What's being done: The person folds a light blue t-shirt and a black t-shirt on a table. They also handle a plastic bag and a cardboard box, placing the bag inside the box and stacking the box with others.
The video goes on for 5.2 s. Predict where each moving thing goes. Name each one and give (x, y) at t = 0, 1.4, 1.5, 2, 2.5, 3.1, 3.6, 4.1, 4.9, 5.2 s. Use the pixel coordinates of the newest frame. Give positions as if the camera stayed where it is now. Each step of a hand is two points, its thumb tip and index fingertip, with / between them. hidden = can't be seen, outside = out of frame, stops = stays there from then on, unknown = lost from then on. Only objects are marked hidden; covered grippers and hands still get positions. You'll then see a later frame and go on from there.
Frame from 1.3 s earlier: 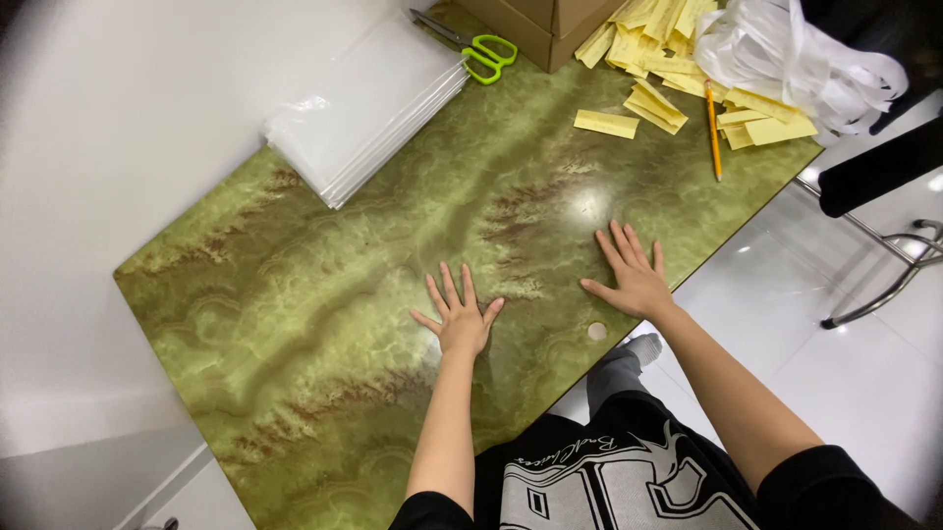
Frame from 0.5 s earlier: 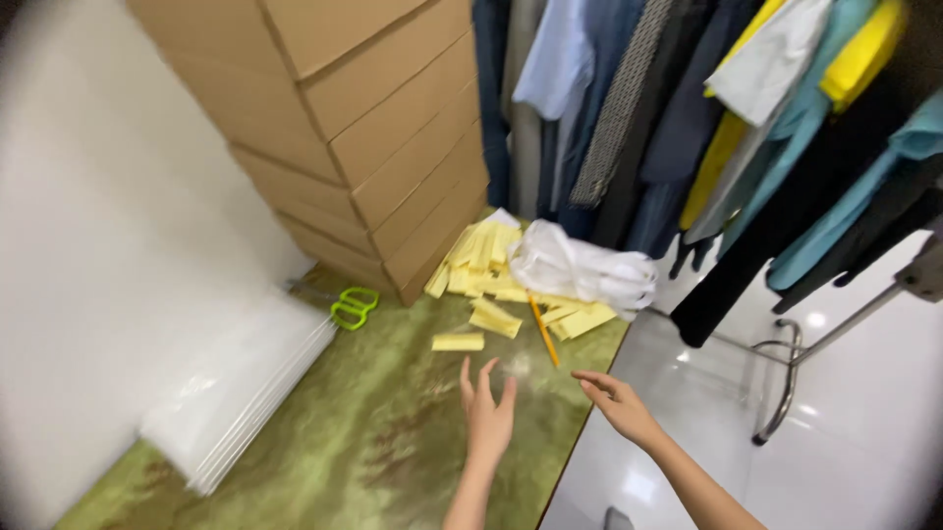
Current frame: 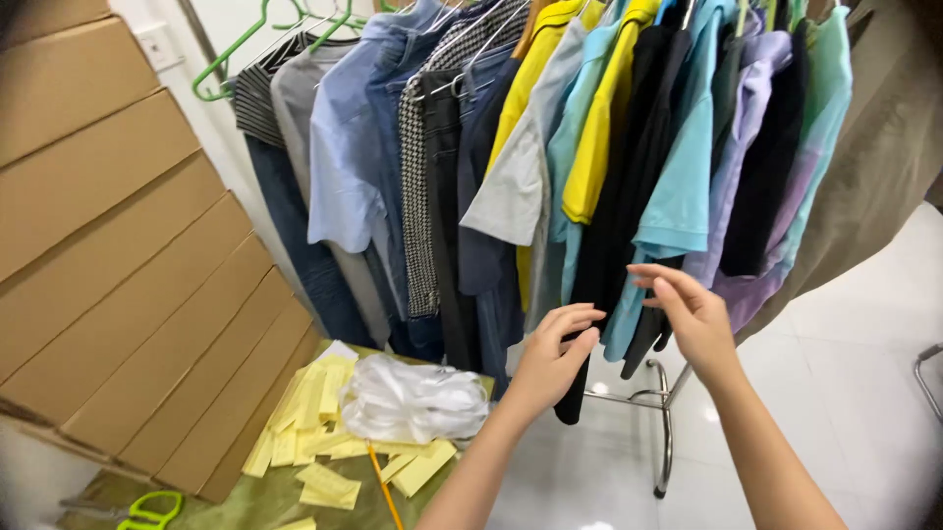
light blue polo t-shirt: (675, 199) (666, 136) (663, 136) (661, 151) (640, 179) (642, 218) (612, 293) (581, 434) outside outside
metal wire hanger: hidden outside outside (703, 43) (719, 15) (735, 68) hidden hidden hidden hidden
left hand: (592, 333)/(602, 316) (708, 60)/(692, 67) (703, 66)/(684, 67) (668, 145)/(669, 116) (676, 121)/(659, 132) (626, 165)/(606, 172) (586, 260)/(562, 265) (489, 395)/(496, 398) outside outside
right hand: (657, 280)/(634, 269) (710, 12)/(707, 11) (714, 11)/(704, 11) outside outside (731, 32)/(713, 35) (608, 235)/(605, 229) (575, 390)/(574, 381) (588, 529)/(575, 521) outside

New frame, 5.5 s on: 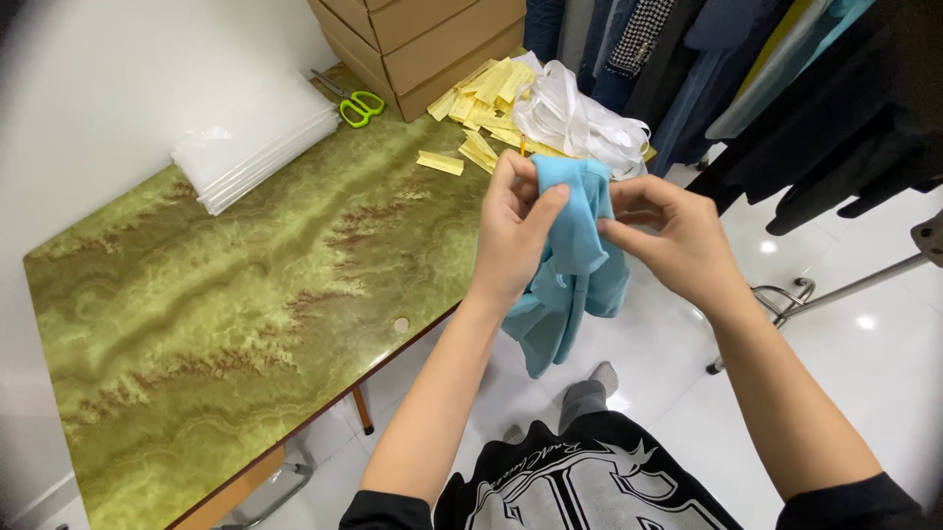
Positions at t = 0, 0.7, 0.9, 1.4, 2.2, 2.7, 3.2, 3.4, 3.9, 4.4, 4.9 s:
light blue polo t-shirt: (572, 262) (532, 265) (548, 259) (564, 274) (572, 258) (580, 242) (592, 239) (587, 246) (541, 282) (481, 323) (457, 323)
left hand: (565, 186)/(543, 190) (525, 188)/(506, 190) (547, 194)/(527, 200) (572, 198)/(552, 199) (524, 220)/(533, 188) (501, 237)/(507, 255) (527, 224)/(517, 249) (520, 251)/(512, 248) (445, 286)/(458, 288) (421, 326)/(412, 301) (442, 295)/(435, 281)
right hand: (597, 223)/(604, 198) (560, 204)/(566, 199) (598, 181)/(602, 171) (593, 167)/(584, 159) (610, 139)/(602, 132) (638, 118)/(623, 122) (685, 108)/(687, 118) (676, 125)/(667, 141) (590, 175)/(583, 176) (493, 221)/(505, 226) (437, 302)/(447, 295)

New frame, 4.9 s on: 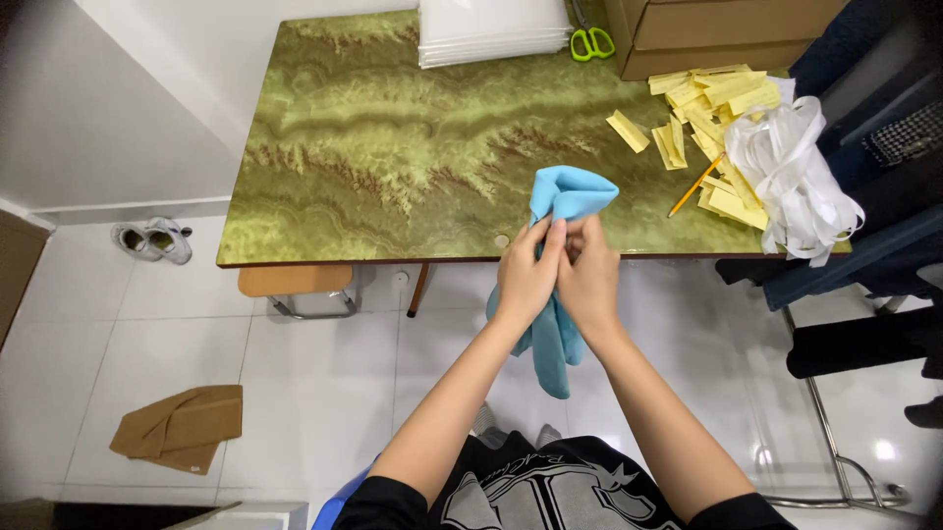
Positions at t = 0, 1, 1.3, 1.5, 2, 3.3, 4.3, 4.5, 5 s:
light blue polo t-shirt: (557, 258) (544, 252) (531, 257) (545, 247) (549, 233) (584, 222) (517, 281) (481, 287) (403, 286)
left hand: (565, 223)/(563, 214) (546, 207)/(551, 212) (558, 206)/(561, 206) (559, 202)/(561, 201) (525, 174)/(558, 182) (483, 259)/(485, 248) (419, 282)/(415, 287) (395, 301)/(390, 308) (263, 320)/(257, 326)
right hand: (552, 232)/(563, 232) (573, 197)/(586, 162) (557, 202)/(562, 176) (559, 193)/(567, 173) (561, 178)/(568, 160) (631, 141)/(646, 123) (599, 236)/(604, 217) (570, 208)/(572, 194) (466, 177)/(459, 184)

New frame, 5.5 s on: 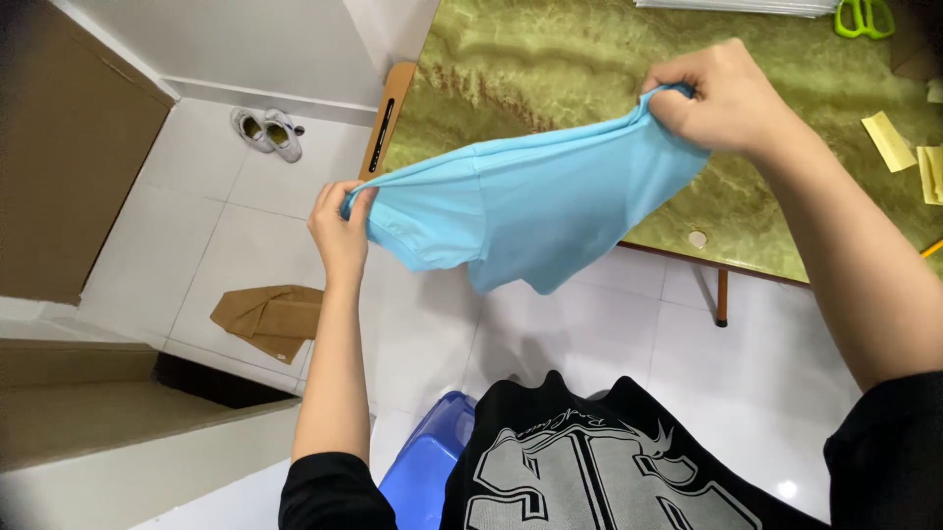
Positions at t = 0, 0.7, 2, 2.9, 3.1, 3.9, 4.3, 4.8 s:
light blue polo t-shirt: (538, 199) (560, 67) (546, 86) (539, 93) (538, 95) (534, 100) (544, 82) (551, 115)
left hand: (370, 187)/(368, 189) (417, 14)/(408, 25) (445, 47)/(428, 40) (443, 89)/(443, 59) (439, 88)/(434, 57) (439, 91)/(432, 57) (515, 76)/(534, 37) (516, 47)/(515, 35)
right hand: (666, 97)/(652, 112) outside (559, 75)/(567, 45) (476, 104)/(475, 62) (470, 106)/(470, 80) (476, 88)/(492, 46) (568, 16)/(564, 22) (603, 2)/(611, 19)

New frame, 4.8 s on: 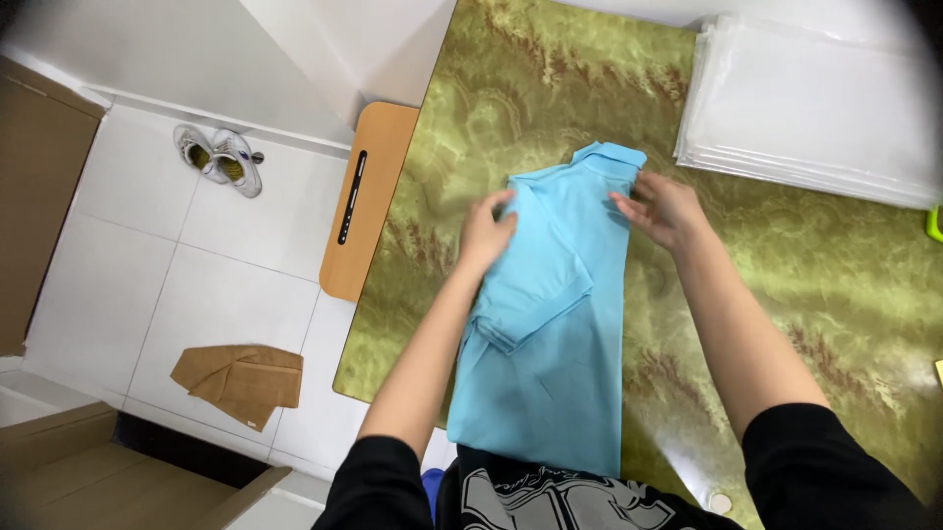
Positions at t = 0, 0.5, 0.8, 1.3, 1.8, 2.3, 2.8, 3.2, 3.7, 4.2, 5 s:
light blue polo t-shirt: (557, 309) (558, 304) (554, 315) (552, 320) (547, 346) (547, 348) (545, 355) (546, 369) (544, 377) (543, 359) (544, 367)
left hand: (516, 217)/(515, 194) (511, 199)/(524, 184) (508, 212)/(516, 203) (527, 219)/(535, 186) (530, 252)/(532, 252) (526, 271)/(534, 236) (518, 276)/(522, 252) (494, 305)/(499, 300) (495, 308)/(493, 295) (496, 286)/(500, 260) (498, 313)/(497, 298)
right hand: (636, 170)/(643, 173) (657, 157)/(637, 176) (607, 224)/(627, 219) (607, 242)/(610, 203) (620, 259)/(619, 260) (605, 278)/(628, 246) (605, 299)/(609, 266) (615, 307)/(603, 295) (596, 335)/(608, 305) (598, 320)/(613, 288) (620, 316)/(625, 285)

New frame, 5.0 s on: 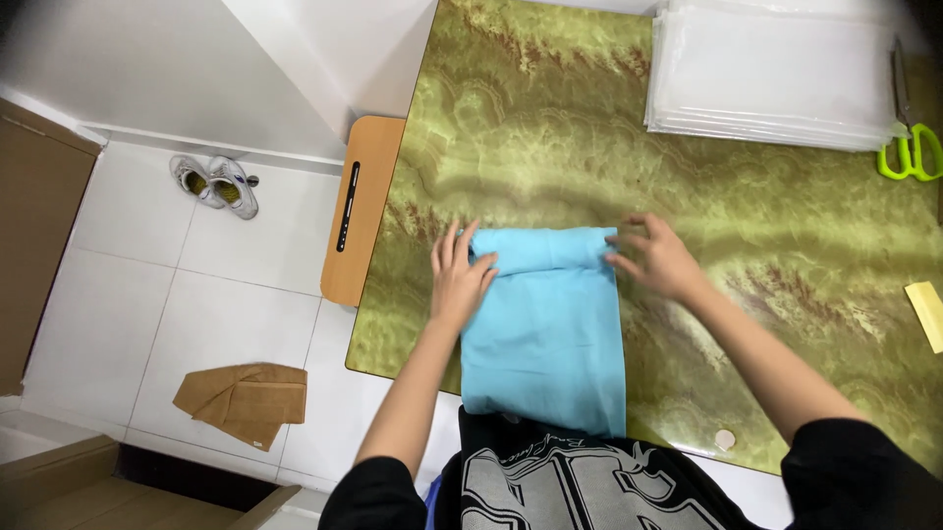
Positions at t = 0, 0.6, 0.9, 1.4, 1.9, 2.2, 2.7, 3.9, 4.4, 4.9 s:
light blue polo t-shirt: (542, 317) (539, 336) (532, 344) (530, 327) (545, 331) (550, 328) (546, 317) (539, 308) (547, 313) (526, 304)
left hand: (495, 271)/(493, 257) (483, 282)/(495, 262) (485, 319)/(490, 291) (493, 282)/(487, 234) (488, 300)/(493, 258) (494, 293)/(492, 258) (519, 289)/(499, 258) (506, 295)/(502, 258) (513, 316)/(517, 282) (518, 338)/(502, 289)
right hand: (607, 262)/(609, 233) (592, 285)/(582, 254) (568, 327)/(574, 289) (560, 289)/(564, 246) (566, 294)/(567, 251) (570, 283)/(571, 238) (571, 279)/(557, 242) (579, 310)/(570, 268) (578, 327)/(573, 273) (571, 311)/(559, 270)

